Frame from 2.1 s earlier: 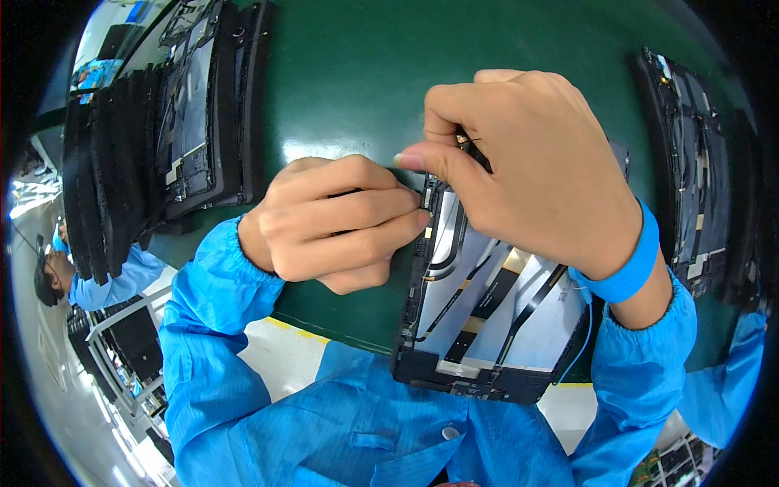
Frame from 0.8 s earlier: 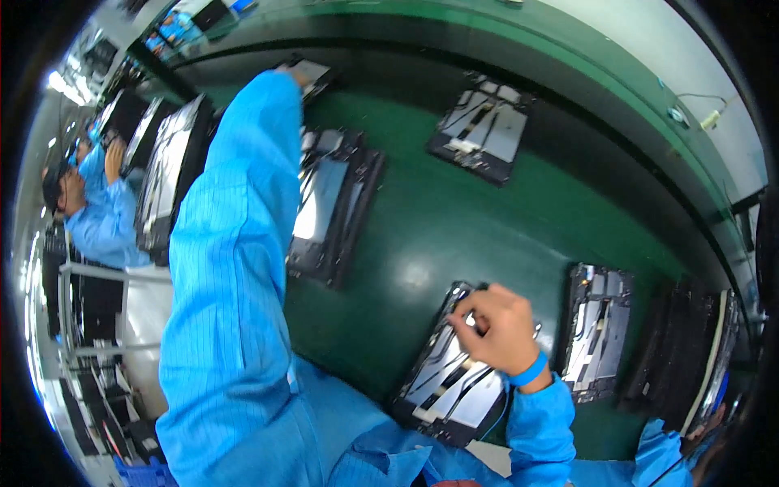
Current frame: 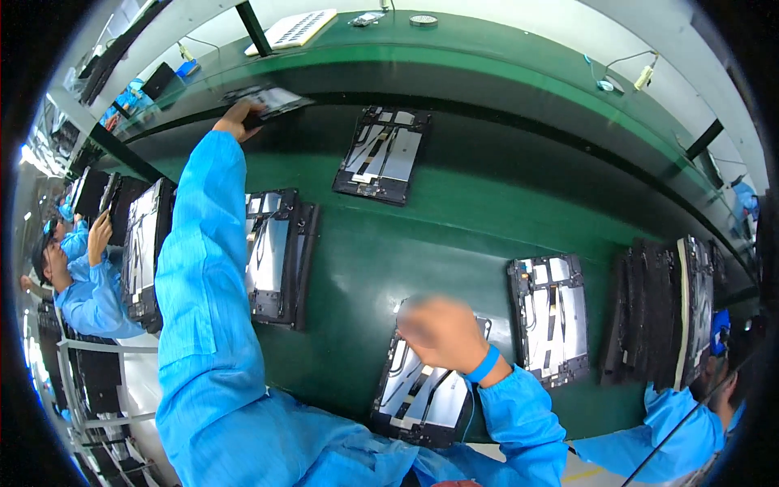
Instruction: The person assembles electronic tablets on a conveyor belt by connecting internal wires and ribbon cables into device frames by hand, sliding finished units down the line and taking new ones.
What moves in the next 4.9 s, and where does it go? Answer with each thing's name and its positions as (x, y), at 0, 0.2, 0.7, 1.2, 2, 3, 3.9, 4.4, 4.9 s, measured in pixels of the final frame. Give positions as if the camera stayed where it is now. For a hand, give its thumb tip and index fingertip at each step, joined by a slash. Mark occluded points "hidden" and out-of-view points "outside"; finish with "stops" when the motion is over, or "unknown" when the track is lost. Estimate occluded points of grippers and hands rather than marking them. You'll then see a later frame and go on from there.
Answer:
open tablet frame with silver panel and ribbon cables: (428, 377) (427, 376) (413, 371) (423, 374) (412, 372) (417, 379) (423, 375) stops
open tablet frame with silver panel and ribbon cables: (268, 101) (334, 94) (357, 135) (381, 132) (231, 210) (244, 220) (259, 254) stops
left hand: (262, 102)/(260, 105) (299, 109)/(306, 104) (337, 150)/(339, 146) (339, 155)/(361, 136) (199, 213)/(197, 195) (224, 223)/(219, 199) (381, 350)/(393, 339) stops
right hand: (402, 335)/(413, 332) (399, 333)/(409, 330) (386, 323)/(394, 319) (391, 321)/(399, 317) (380, 320)/(390, 313) (390, 330)/(388, 316) (449, 291)/(436, 278) (452, 292)/(452, 287) (451, 297)/(445, 293)

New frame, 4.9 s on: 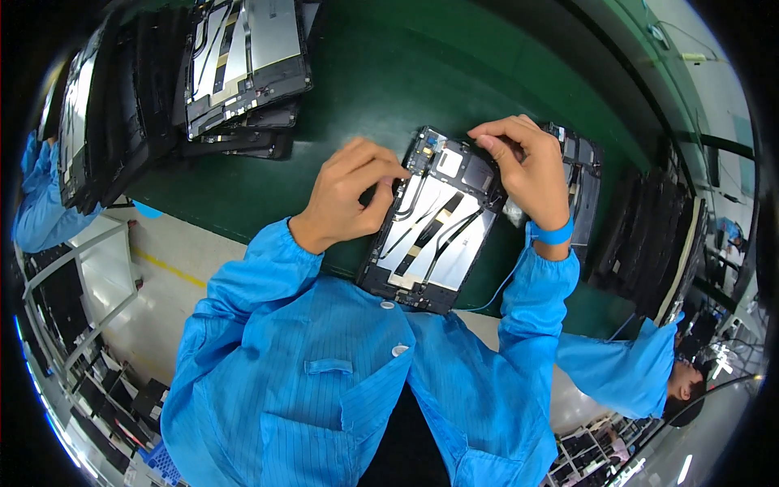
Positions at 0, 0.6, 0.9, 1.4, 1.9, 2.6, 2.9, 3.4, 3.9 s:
left hand: (384, 181)/(403, 173) (411, 164)/(414, 155) (395, 149)/(402, 142) (383, 128)/(386, 121) (388, 131)/(391, 125) (397, 143)/(401, 137) (397, 148)/(401, 141) (404, 159)/(405, 153) (407, 163)/(408, 157)
right hand: (483, 141)/(476, 135) (426, 162)/(430, 146) (474, 139)/(478, 121) (477, 147)/(480, 127) (476, 151)/(479, 130) (475, 152)/(478, 130) (474, 152)/(475, 134) (439, 189)/(446, 177) (438, 194)/(446, 191)

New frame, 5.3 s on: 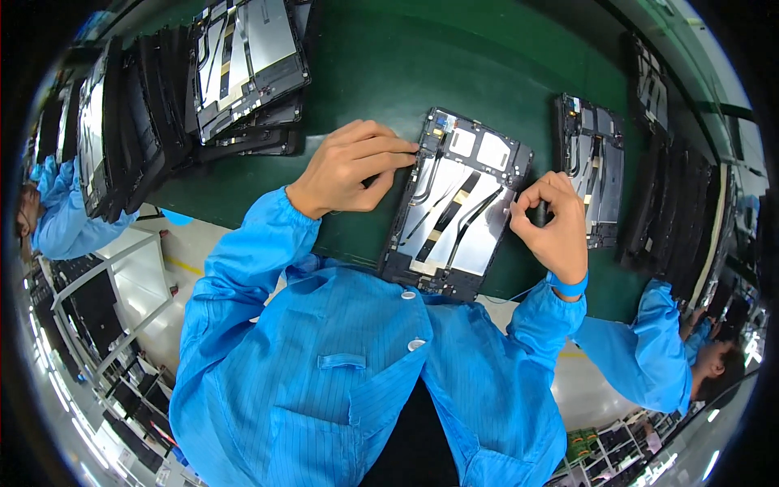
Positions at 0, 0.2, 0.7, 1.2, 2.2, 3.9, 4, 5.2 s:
left hand: (386, 164)/(410, 158) (384, 163)/(410, 154) (383, 169)/(409, 160) (384, 173)/(410, 159) (405, 181)/(422, 153) (416, 175)/(428, 156) (416, 175)/(428, 156) (474, 198)/(513, 116)
right hand: (519, 210)/(529, 209) (523, 204)/(533, 205) (522, 217)/(532, 216) (515, 224)/(524, 222) (491, 187)/(495, 189) (471, 188)/(482, 183) (471, 188)/(481, 183) (513, 201)/(521, 201)

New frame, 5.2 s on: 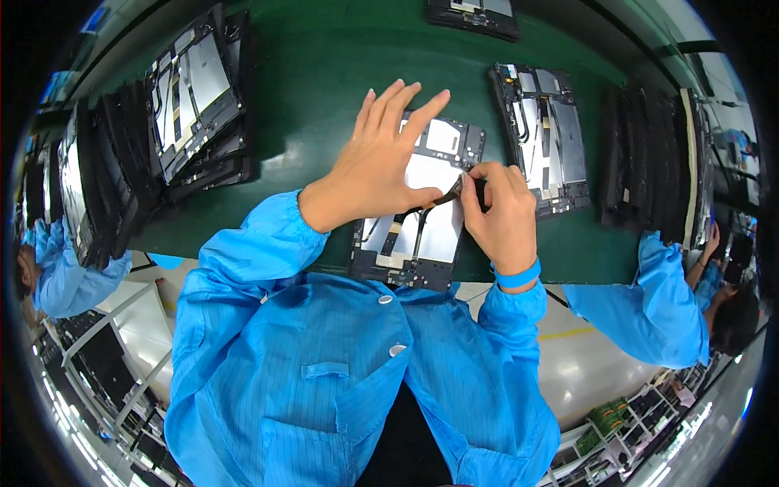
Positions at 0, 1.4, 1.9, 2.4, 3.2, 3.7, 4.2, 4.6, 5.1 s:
left hand: (429, 187)/(445, 97) (432, 207)/(450, 169) (435, 211)/(454, 170) (432, 206)/(454, 168) (434, 206)/(454, 171) stops
right hand: (469, 182)/(476, 180) (468, 166)/(473, 162) (461, 146)/(463, 140) (457, 138)/(461, 128) (463, 173)/(469, 139) stops

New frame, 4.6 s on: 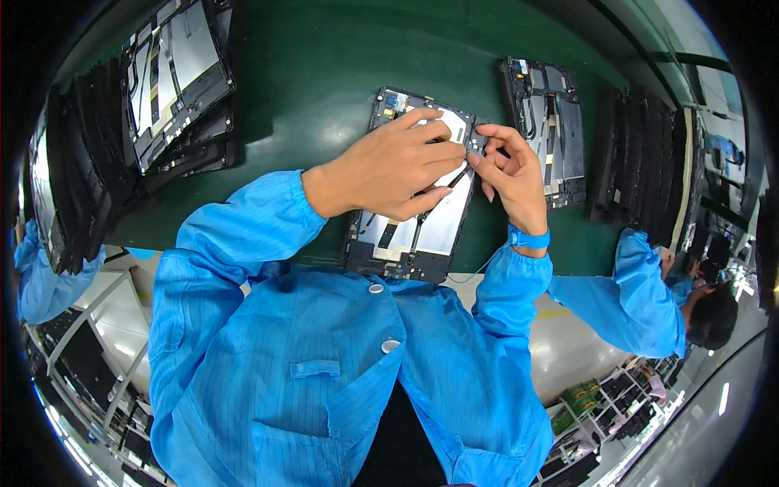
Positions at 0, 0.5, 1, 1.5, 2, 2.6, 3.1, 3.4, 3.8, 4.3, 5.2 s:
left hand: (441, 192)/(459, 161) (438, 192)/(455, 160) (344, 212)/(355, 188) (346, 229)/(357, 207) (352, 228)/(356, 207) (355, 202)/(365, 180) (351, 205)/(362, 184) (352, 201)/(363, 179) (348, 197)/(360, 176) (357, 171)/(368, 155) (354, 173)/(362, 155)
right hand: (470, 160)/(476, 130) (466, 159)/(476, 129) (405, 180)/(401, 157) (392, 191)/(384, 184) (398, 167)/(385, 157) (396, 162)/(392, 150) (398, 161)/(391, 149) (394, 150)/(387, 142) (389, 141)/(385, 136) (386, 132)/(384, 116) (383, 126)/(386, 103)

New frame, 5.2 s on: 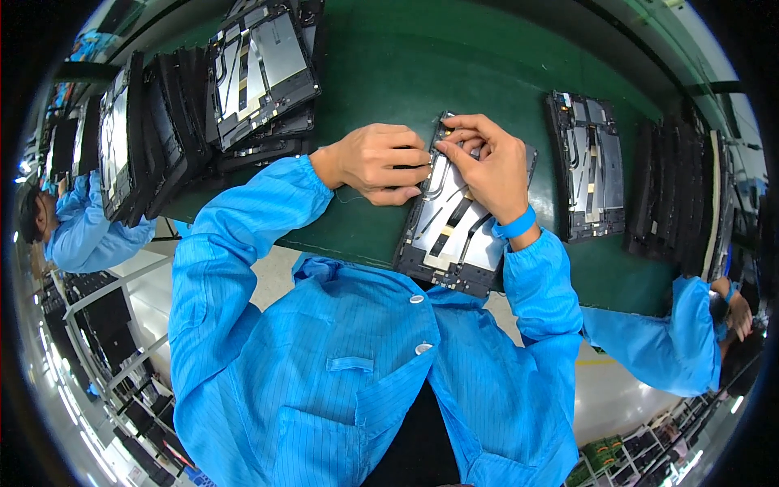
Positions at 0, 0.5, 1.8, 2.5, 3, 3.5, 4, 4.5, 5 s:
open tablet frame with silver panel and ribbon cables: (464, 206) (465, 206) (467, 204) (507, 12) outside stops
open tablet frame with silver panel and ribbon cables: hidden hidden (222, 7) (222, 7) (199, 6) outside outside (430, 177) (438, 194)
left hand: (415, 186)/(424, 171) (417, 183)/(428, 169) (425, 232)/(442, 194) (481, 40)/(475, 29) outside outside outside (418, 258)/(431, 270) (397, 149)/(399, 110)
right hand: (444, 147)/(448, 127) (445, 145)/(448, 125) (450, 144)/(451, 121) (520, 110)/(534, 84) (488, 121)/(488, 95) (495, 127)/(497, 100) (532, 110)/(517, 109) (520, 109)/(511, 90) (449, 138)/(441, 108)

